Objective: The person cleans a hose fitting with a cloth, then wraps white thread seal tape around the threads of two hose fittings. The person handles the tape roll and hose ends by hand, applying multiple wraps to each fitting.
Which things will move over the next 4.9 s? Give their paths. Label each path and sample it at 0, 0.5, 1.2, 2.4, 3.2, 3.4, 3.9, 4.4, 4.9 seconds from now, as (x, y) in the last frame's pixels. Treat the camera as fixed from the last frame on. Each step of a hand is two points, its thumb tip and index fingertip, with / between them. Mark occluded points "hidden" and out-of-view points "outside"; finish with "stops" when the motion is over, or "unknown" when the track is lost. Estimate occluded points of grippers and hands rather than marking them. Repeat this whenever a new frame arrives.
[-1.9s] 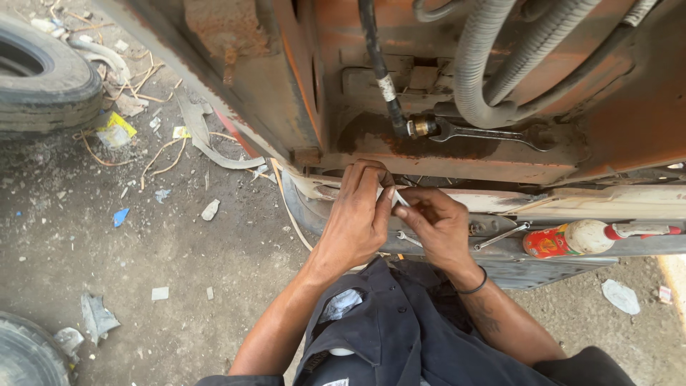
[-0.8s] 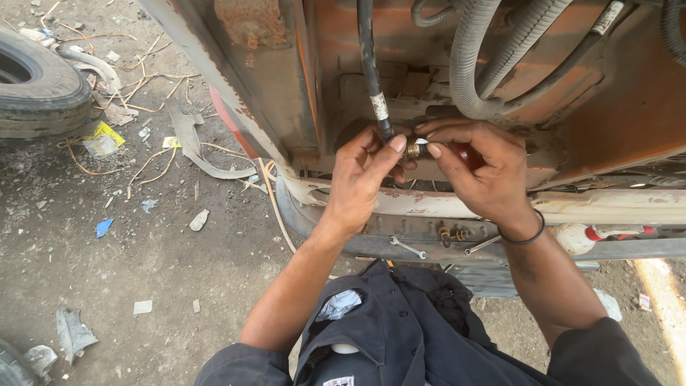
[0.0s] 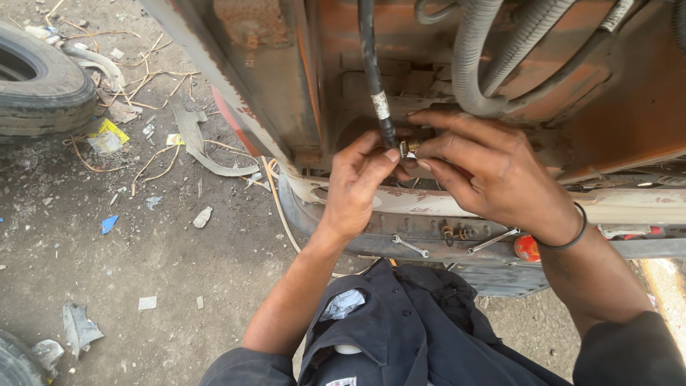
black hose with brass fitting: (375, 88) (383, 86) (374, 108) (372, 94) (394, 105) (393, 108) (380, 109) (381, 109) (386, 109)
red roll of white thread seal tape: hidden hidden hidden (419, 199) (433, 166) (430, 140) (413, 151) (413, 193) (417, 213)
left hand: (393, 152)/(408, 144) (410, 163)/(411, 148) (401, 199)/(396, 172) (403, 171)/(399, 151) (412, 186)/(408, 165) (409, 194)/(407, 171) (391, 188)/(393, 166) (396, 181)/(390, 162) (401, 177)/(395, 159)
right hand: (430, 165)/(425, 150) (427, 162)/(428, 150) (408, 174)/(412, 165) (419, 215)/(418, 214) (442, 146)/(421, 168) (464, 127)/(422, 137) (415, 194)/(402, 167) (414, 210)/(411, 208) (421, 234)/(411, 231)

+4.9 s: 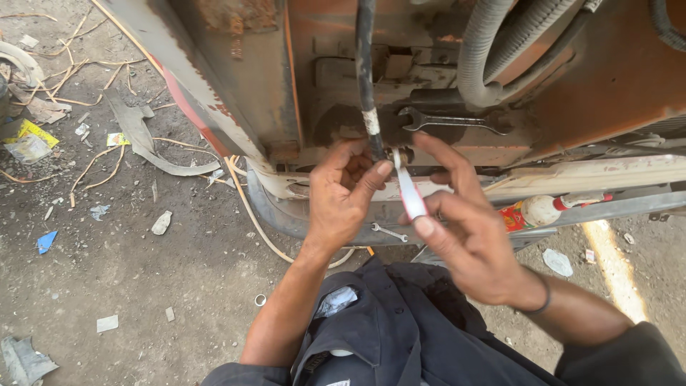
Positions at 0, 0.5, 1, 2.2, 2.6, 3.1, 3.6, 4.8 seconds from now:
red roll of white thread seal tape: (414, 204) (414, 128) (394, 153) (415, 135) (403, 138) (403, 179) (404, 192) (394, 146)
left hand: (388, 166)/(380, 148) (386, 183)/(385, 162) (388, 183)/(382, 161) (387, 178)/(385, 161) (381, 183)/(379, 164) (381, 170)/(376, 156) (385, 169)/(378, 154) (386, 181)/(382, 165)
right hand: (421, 225)/(408, 222) (459, 113)/(403, 126) (398, 184)/(403, 179) (439, 100)/(402, 118) (427, 143)/(392, 139) (402, 194)/(398, 192) (404, 214)/(396, 209) (404, 184)/(396, 162)

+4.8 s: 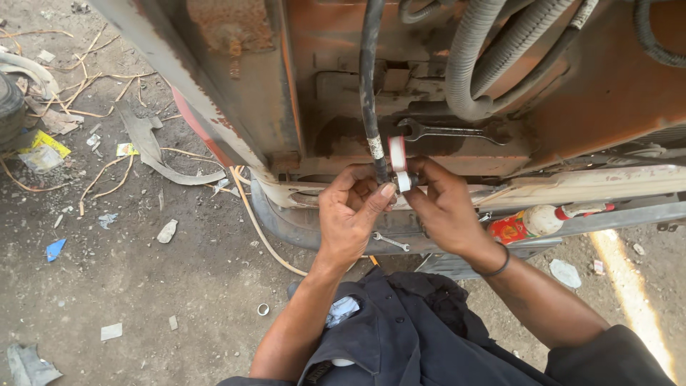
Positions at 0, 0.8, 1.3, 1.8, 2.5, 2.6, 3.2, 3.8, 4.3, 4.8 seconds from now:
black hose with brass fitting: (369, 113) (371, 100) (374, 107) (378, 107) (372, 99) (368, 97) (352, 81) (339, 94) (351, 75) (337, 61)
red roll of white thread seal tape: (398, 154) (421, 205) (417, 151) (408, 145) (420, 156) (426, 155) (430, 152) (429, 172) (463, 189) (439, 198)
left hand: (390, 189)/(386, 173) (395, 168)/(386, 156) (391, 184)/(389, 168) (390, 187)/(388, 167) (413, 186)/(404, 150) (420, 181)/(408, 152) (415, 174)/(395, 146) (393, 161)/(375, 145) (403, 162)/(406, 151) (390, 142)/(401, 160)
right hand: (408, 192)/(399, 170) (423, 221)/(413, 223) (462, 136)/(406, 134) (445, 153)/(401, 139) (413, 176)/(411, 171) (414, 178)/(415, 173) (418, 173)/(417, 169) (419, 192)/(419, 185) (469, 202)/(455, 193) (444, 209)/(430, 203)

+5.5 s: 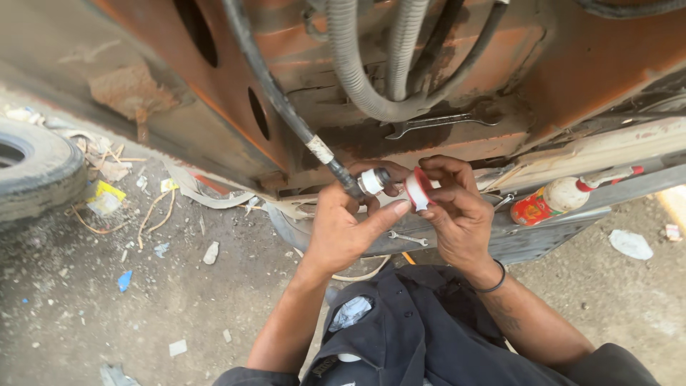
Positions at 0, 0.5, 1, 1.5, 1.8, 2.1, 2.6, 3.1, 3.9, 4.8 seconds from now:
black hose with brass fitting: (289, 115) (305, 123) (304, 116) (299, 108) (291, 102) (293, 105) (293, 107) (302, 110) (313, 112) (323, 120)
red roll of white thread seal tape: (418, 189) (418, 176) (409, 193) (409, 219) (413, 219) (418, 225) (437, 215) (441, 176) (438, 177) (434, 173)
left hand: (407, 209)/(400, 178) (409, 212)/(400, 184) (398, 203)/(395, 193) (393, 196)/(382, 171) (386, 191)/(377, 170) (388, 193)/(377, 168) (388, 196)/(379, 171) (351, 187)/(363, 151) (368, 182)/(378, 168) (383, 186)/(375, 171)
right hand: (419, 211)/(420, 199) (416, 197)/(420, 187) (408, 208)/(416, 210) (418, 200)/(406, 195) (432, 199)/(410, 193) (427, 193)/(423, 211) (409, 210)/(409, 203) (394, 182)/(386, 171) stops

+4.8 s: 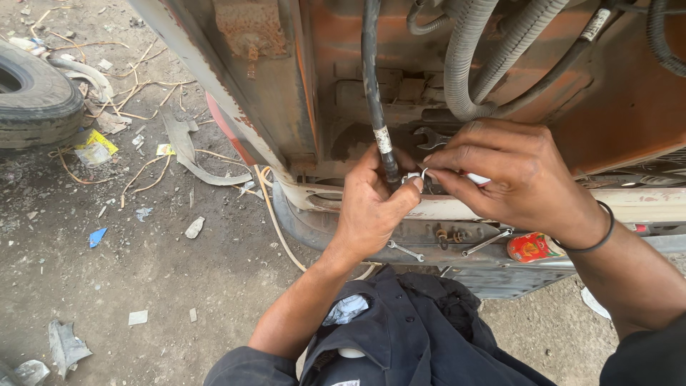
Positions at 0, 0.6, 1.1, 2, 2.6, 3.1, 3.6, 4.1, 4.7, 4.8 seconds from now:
black hose with brass fitting: (375, 107) (364, 107) (371, 106) (362, 114) (361, 115) (356, 105) (371, 112) (372, 116) (379, 133) (379, 135)
red roll of white thread seal tape: (478, 178) (456, 181) hidden hidden hidden hidden hidden hidden hidden hidden
left hand: (418, 184)/(412, 167) (406, 185)/(401, 176) (411, 185)/(406, 183) (405, 183)/(399, 174) (398, 193)/(396, 178) (397, 182)/(394, 170) (411, 183)/(408, 167) (401, 181)/(399, 164) (404, 215)/(404, 190) (404, 214)/(404, 184)
right hand: (436, 177)/(433, 162) (422, 178)/(420, 160) (422, 200)/(411, 199) (422, 223)/(422, 211) (412, 183)/(410, 169) (404, 206)/(403, 199) (435, 222)/(430, 198) (415, 236)/(411, 221) (425, 165)/(413, 156) (421, 176)/(412, 167)

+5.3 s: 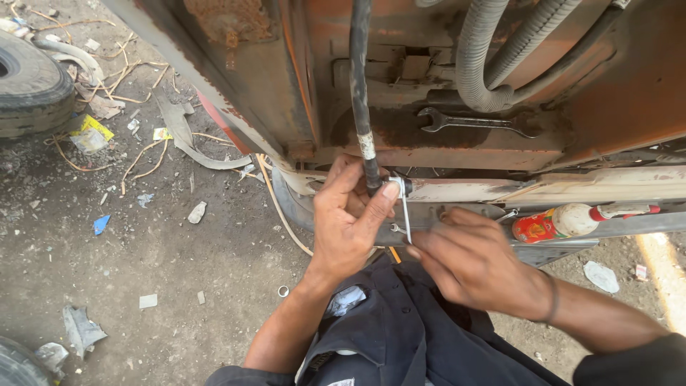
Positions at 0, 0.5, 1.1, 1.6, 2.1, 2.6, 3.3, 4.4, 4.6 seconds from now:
left hand: (396, 189)/(391, 170) (393, 195)/(392, 170) (398, 195)/(394, 176) (393, 194)/(391, 164) (395, 191)/(392, 169) (395, 190)/(390, 162) (389, 189)/(385, 161) (406, 188)/(402, 167) (402, 175)/(393, 157)
right hand: (413, 250)/(412, 237) (407, 169)/(407, 163) (422, 208)/(423, 198) (416, 204)/(413, 203) (407, 166)/(399, 159) (411, 181)/(400, 177) (402, 161)/(407, 148) (414, 211)/(422, 207) (424, 237)/(425, 226)

